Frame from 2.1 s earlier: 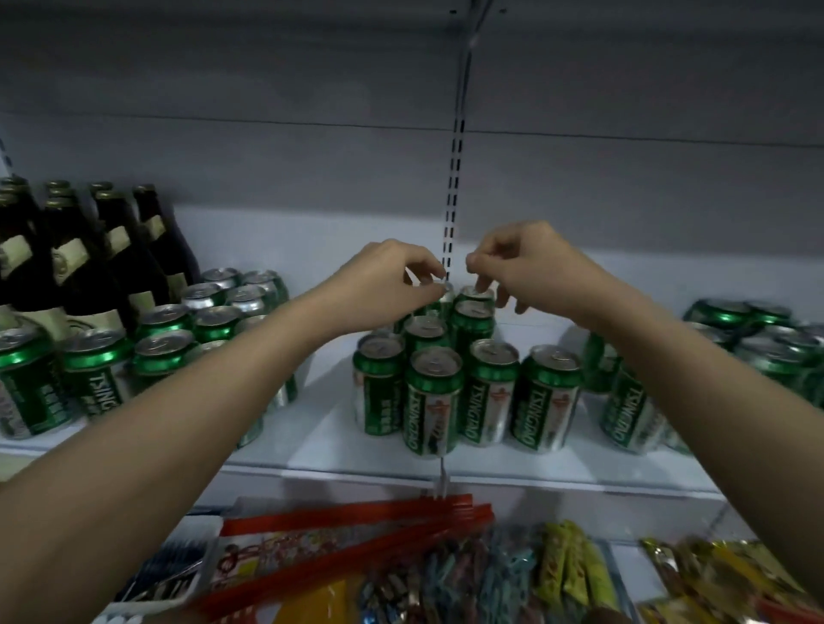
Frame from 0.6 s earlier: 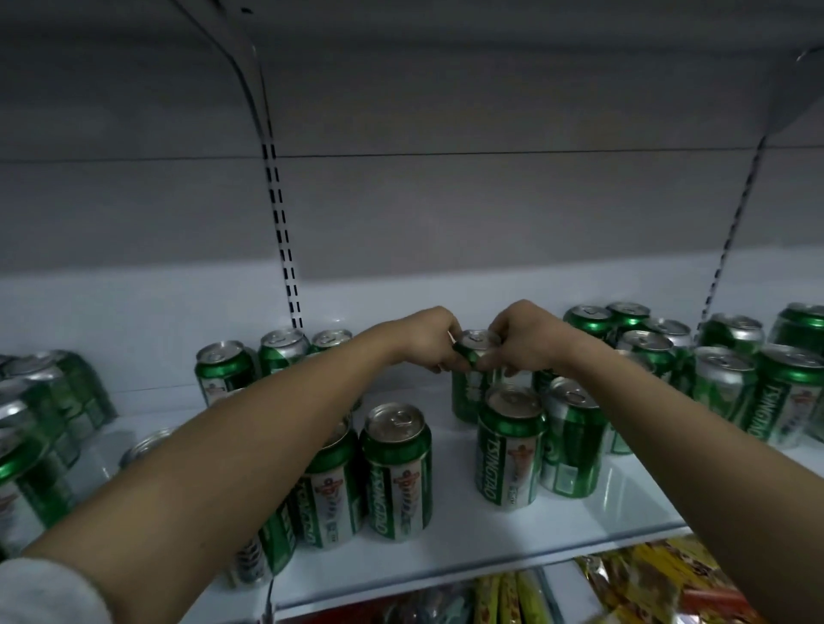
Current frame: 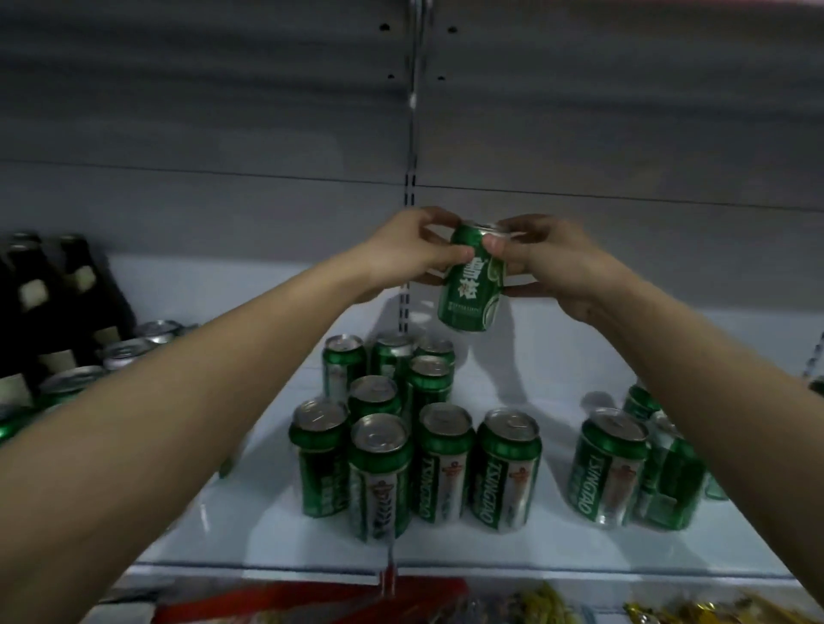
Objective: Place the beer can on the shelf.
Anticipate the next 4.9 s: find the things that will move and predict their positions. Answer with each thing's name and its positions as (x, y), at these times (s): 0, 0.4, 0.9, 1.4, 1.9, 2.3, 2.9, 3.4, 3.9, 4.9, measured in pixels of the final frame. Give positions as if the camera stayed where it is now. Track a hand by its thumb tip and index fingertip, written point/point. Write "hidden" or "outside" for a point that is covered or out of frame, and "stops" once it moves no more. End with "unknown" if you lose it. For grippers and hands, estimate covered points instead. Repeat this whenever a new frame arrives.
green Snow beer can: (471, 279) (309, 296) (247, 352) (241, 369) (242, 357) stops
green Tsingtao beer can: (321, 457) (321, 457) (321, 457) (321, 457) (321, 457) (312, 467) (224, 488) stops
green Tsingtao beer can: (380, 476) (380, 476) (380, 476) (380, 476) (380, 476) (380, 476) (380, 476) (380, 476) (338, 485) (296, 471)
left hand: (472, 257)/(463, 227) (312, 280)/(309, 240) (245, 346)/(238, 325) (247, 346)/(244, 316) (300, 324)/(308, 312) (315, 460)/(324, 415) (216, 485)/(226, 443) (366, 450)/(362, 396) (343, 475)/(352, 434) (386, 347)/(383, 320)
right hand: (481, 241)/(491, 230) (310, 263)/(322, 251) (237, 337)/(262, 333) (248, 337)/(262, 323) (302, 316)/(300, 324) (314, 438)/(332, 422) (220, 464)/(239, 433) (361, 395)/(362, 389) (340, 468)/(329, 404) (404, 330)/(412, 317)

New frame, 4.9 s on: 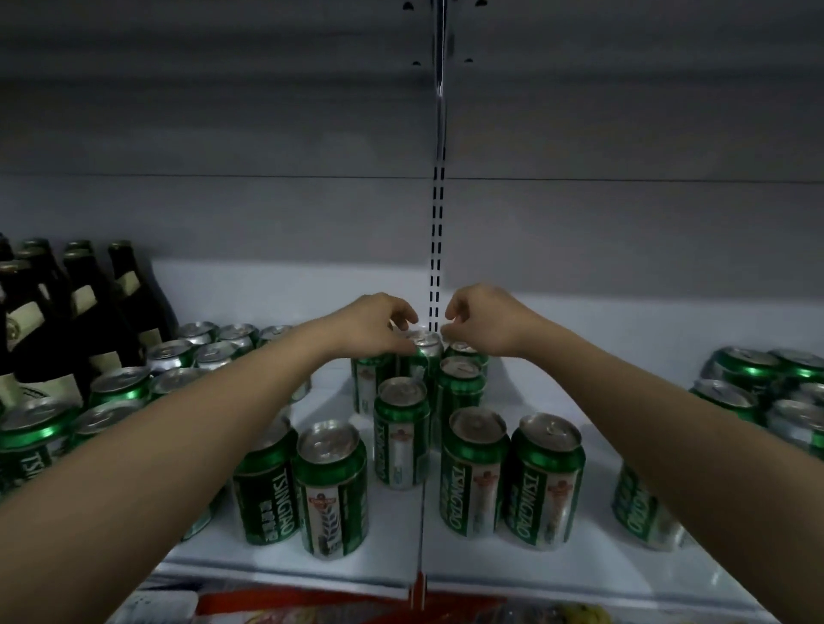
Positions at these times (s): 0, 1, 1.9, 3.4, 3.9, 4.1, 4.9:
green Snow beer can: (422, 356) (417, 325) (278, 348) (263, 366) (263, 366) (263, 366) hidden
left hand: (420, 345)/(418, 317) (410, 321)/(407, 302) (275, 333)/(272, 293) (477, 291)/(477, 296) (660, 397)/(657, 387) (709, 403)/(720, 393) (710, 585)/(799, 570)
right hand: (438, 327)/(447, 314) (410, 309)/(431, 305) (261, 312)/(282, 300) (525, 252)/(516, 270) (678, 350)/(664, 356) (754, 369)/(735, 365) (785, 526)/(774, 532)

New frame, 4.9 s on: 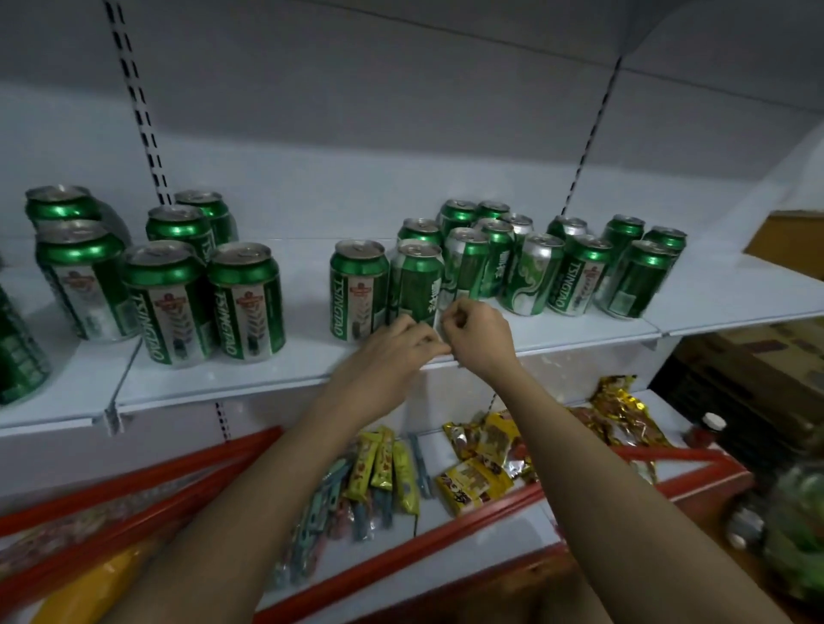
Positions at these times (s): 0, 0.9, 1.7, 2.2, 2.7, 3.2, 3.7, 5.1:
green Snow beer can: (465, 266) (474, 269) (513, 254) (382, 168) outside outside outside hidden
left hand: (398, 368)/(449, 343) (478, 245)/(478, 223) (531, 244)/(529, 211) (411, 135)/(363, 103) outside outside outside (534, 253)/(534, 244)
right hand: (450, 319)/(445, 326) (474, 264)/(492, 265) (474, 267)/(517, 254) (381, 172)/(405, 156) outside outside outside (550, 228)/(565, 235)

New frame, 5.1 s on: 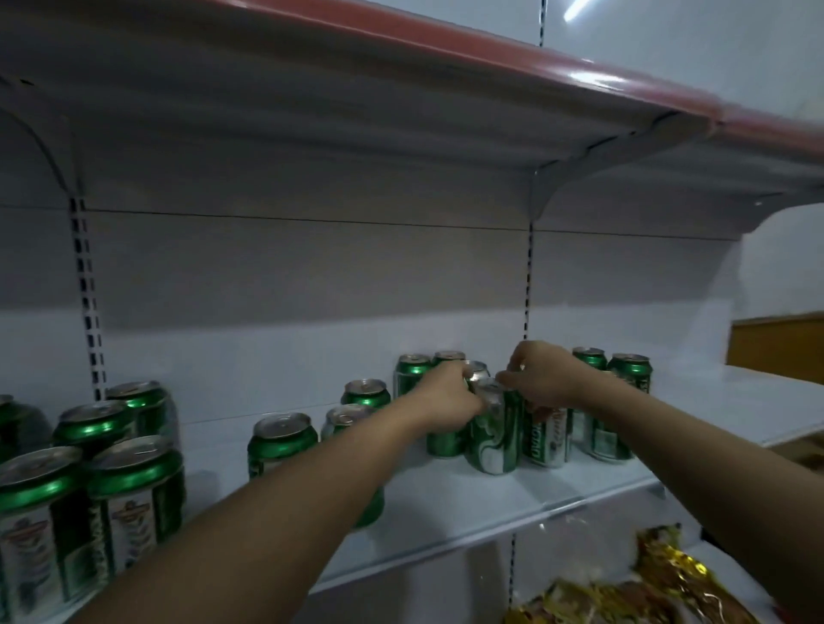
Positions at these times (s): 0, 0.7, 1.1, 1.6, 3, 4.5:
green Snow beer can: (494, 428) (467, 356) (312, 316) outside outside outside
left hand: (484, 401)/(483, 392) (445, 318)/(449, 308) (335, 315)/(330, 260) (24, 311)/(4, 239) outside outside
right hand: (494, 373)/(515, 378) (483, 323)/(482, 311) (351, 266)/(330, 270) outside/(6, 261) outside outside

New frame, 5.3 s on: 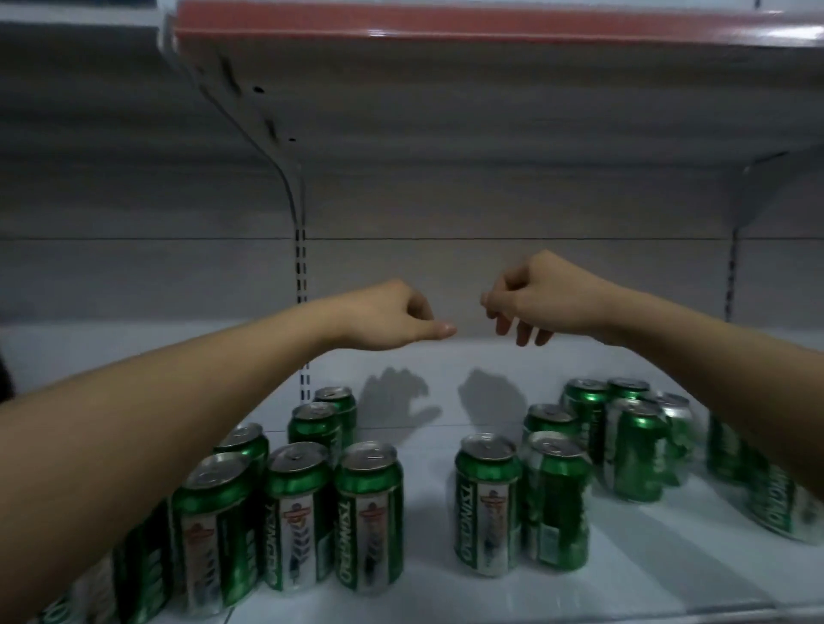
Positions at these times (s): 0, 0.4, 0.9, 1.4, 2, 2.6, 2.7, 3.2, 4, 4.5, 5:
green Snow beer can: (637, 450) (637, 450) (653, 451) (637, 381) (399, 330) (224, 379) (223, 395) (216, 431) hidden hidden hidden
left hand: (460, 323)/(433, 335) (614, 369)/(591, 364) (659, 438)/(636, 414) (633, 357)/(620, 328) (391, 294)/(394, 274) (228, 370)/(226, 338) (226, 390)/(225, 363) (229, 420)/(224, 396) (396, 314)/(375, 327) (590, 344)/(570, 364) (664, 422)/(661, 415)
right hand: (483, 295)/(492, 318) (631, 356)/(641, 369) (663, 444)/(665, 427) (648, 356)/(655, 344) (410, 285)/(406, 292) (219, 350)/(238, 336) (218, 373)/(238, 359) (228, 410)/(247, 407) (414, 321)/(426, 340) (617, 335)/(626, 355) (678, 414)/(708, 414)

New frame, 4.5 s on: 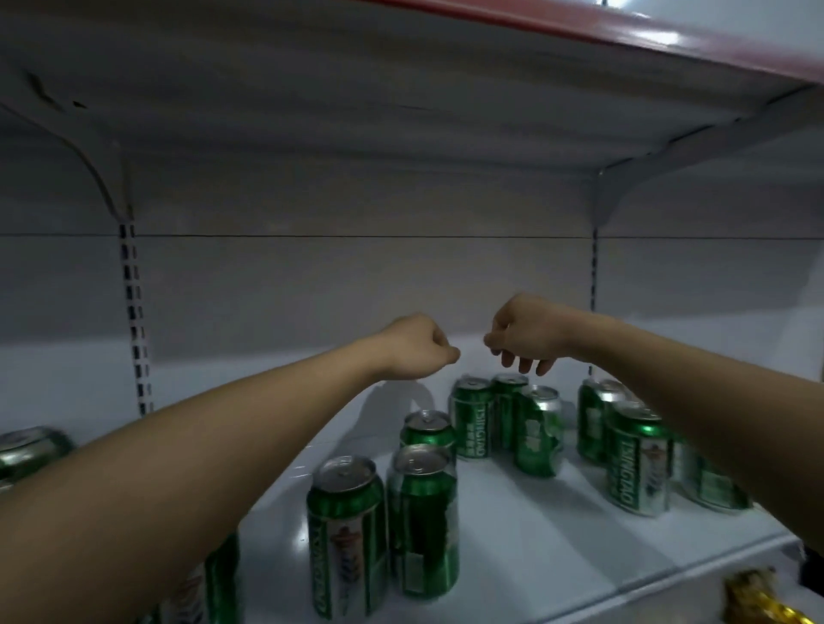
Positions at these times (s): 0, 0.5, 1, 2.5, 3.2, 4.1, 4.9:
green Snow beer can: (538, 431) (550, 430) (541, 417) outside outside hidden hidden
left hand: (459, 347)/(442, 368) (535, 417)/(533, 410) (528, 406)/(519, 390) outside (11, 462)/(39, 401) (431, 350)/(410, 372) (656, 395)/(640, 381)
right hand: (485, 336)/(495, 355) (547, 407)/(572, 404) (537, 389)/(538, 382) outside (6, 421)/(40, 431) (449, 353)/(460, 380) (711, 360)/(702, 370)

